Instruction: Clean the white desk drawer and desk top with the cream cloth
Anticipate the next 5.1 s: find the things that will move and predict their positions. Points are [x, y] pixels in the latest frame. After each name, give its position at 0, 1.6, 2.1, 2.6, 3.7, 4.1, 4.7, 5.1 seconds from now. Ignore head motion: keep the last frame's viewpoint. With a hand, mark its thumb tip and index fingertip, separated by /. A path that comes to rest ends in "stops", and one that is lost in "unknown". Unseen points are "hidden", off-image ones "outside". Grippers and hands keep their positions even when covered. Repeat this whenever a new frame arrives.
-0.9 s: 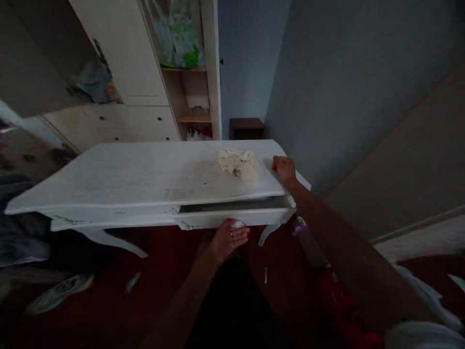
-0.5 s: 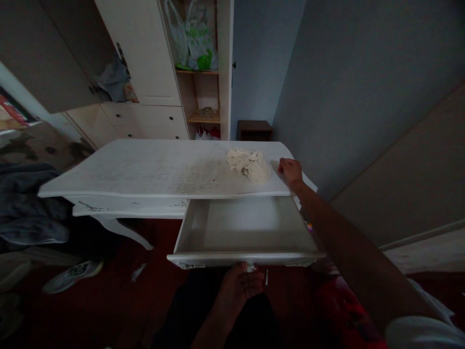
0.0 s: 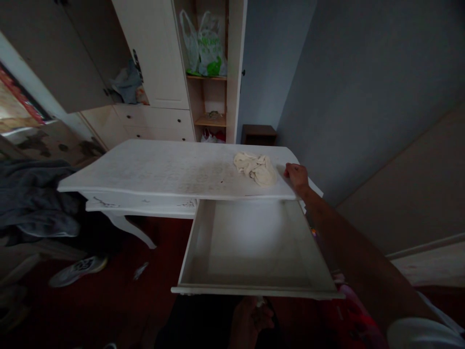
white desk drawer: [254, 247] hidden [242, 252] [238, 250] [253, 247] [255, 245] [254, 241] [252, 240]
cream cloth: [255, 168] [246, 173] [257, 232] [263, 214] [219, 206] [210, 224] [215, 264] [211, 272]
right hand: [287, 165]/[285, 174] [243, 176]/[243, 165] [262, 239]/[257, 220] [263, 200]/[266, 191] [207, 207]/[223, 201] [206, 214]/[204, 205] [208, 263]/[204, 257] [211, 280]/[204, 281]

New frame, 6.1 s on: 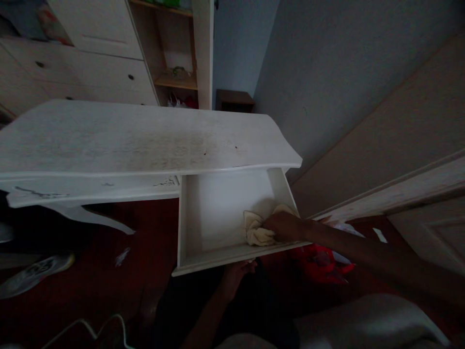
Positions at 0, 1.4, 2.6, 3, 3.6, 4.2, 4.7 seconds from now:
white desk drawer: [234, 215] [235, 217] [245, 210] [244, 210] [243, 208] [231, 221] [227, 222]
cream cloth: [262, 228] [248, 187] hidden [197, 237] [201, 242] [268, 224] [263, 194]
left hand: [247, 259]/[250, 258] [248, 257]/[253, 260] [250, 259]/[253, 259] [250, 259]/[252, 261] [249, 260]/[252, 266] stops
right hand: [275, 236]/[269, 238] [258, 170]/[258, 165] unknown

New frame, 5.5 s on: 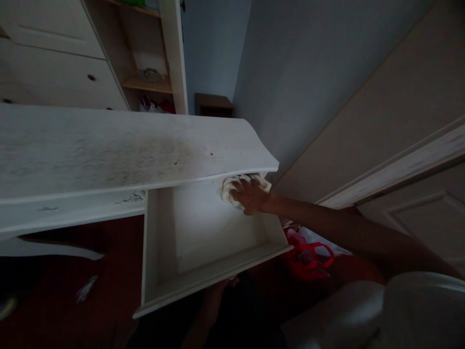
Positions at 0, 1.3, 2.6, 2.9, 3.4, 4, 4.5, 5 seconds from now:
white desk drawer: [211, 238] [213, 231] [223, 222] [223, 221] [221, 227] [221, 227] [225, 225] [219, 223]
cream cloth: [240, 190] [252, 193] [136, 264] [160, 219] [216, 220] [204, 211] [179, 233] [174, 249]
right hand: [243, 207]/[231, 196] [255, 202]/[251, 187] [142, 265]/[131, 262] [168, 211]/[153, 200] [220, 199]/[223, 190] [211, 182]/[221, 176] [164, 204]/[169, 186] [184, 274]/[166, 236]

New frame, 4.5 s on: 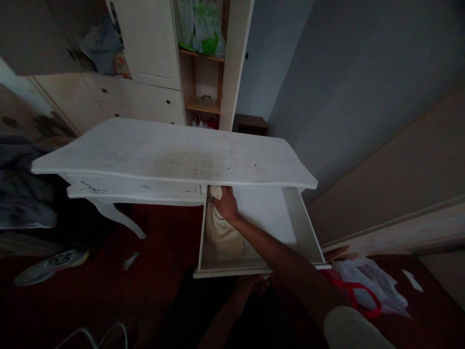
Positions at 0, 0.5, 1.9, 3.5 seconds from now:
cream cloth: [220, 225] [218, 235] [271, 214] [224, 217]
right hand: [213, 198]/[218, 185] [225, 258]/[213, 223] [282, 213]/[275, 208] [223, 212]/[219, 202]

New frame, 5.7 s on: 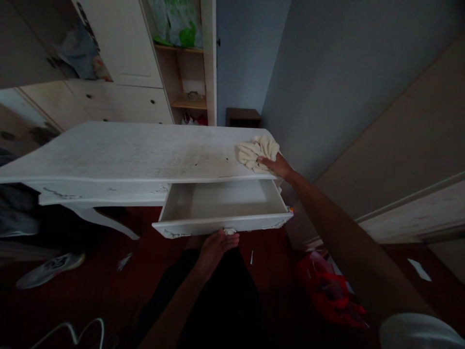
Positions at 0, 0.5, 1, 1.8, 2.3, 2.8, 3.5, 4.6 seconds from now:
white desk drawer: [224, 206] [222, 190] [221, 187] [209, 186] stops
cream cloth: hidden hidden [258, 153] [271, 178] [255, 183] [238, 193] [246, 200] [192, 209]
left hand: [224, 230]/[233, 236] [221, 194]/[227, 200] [222, 186]/[227, 192] [154, 146]/[156, 148] [153, 145]/[156, 147] [150, 144]/[153, 146] stops

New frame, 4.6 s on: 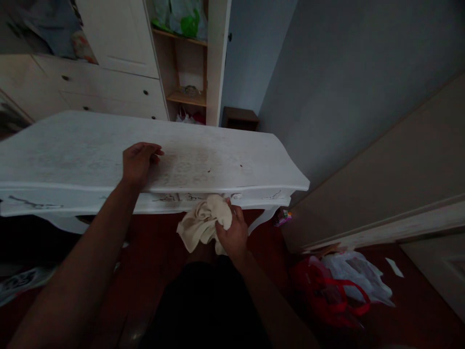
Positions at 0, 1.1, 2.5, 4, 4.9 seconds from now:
cream cloth: [205, 221] [212, 217] [256, 215] [240, 159] [240, 159]
right hand: [222, 219]/[227, 199] [226, 217]/[224, 203] [267, 209]/[269, 204] [278, 152]/[273, 154] [311, 153]/[304, 167]

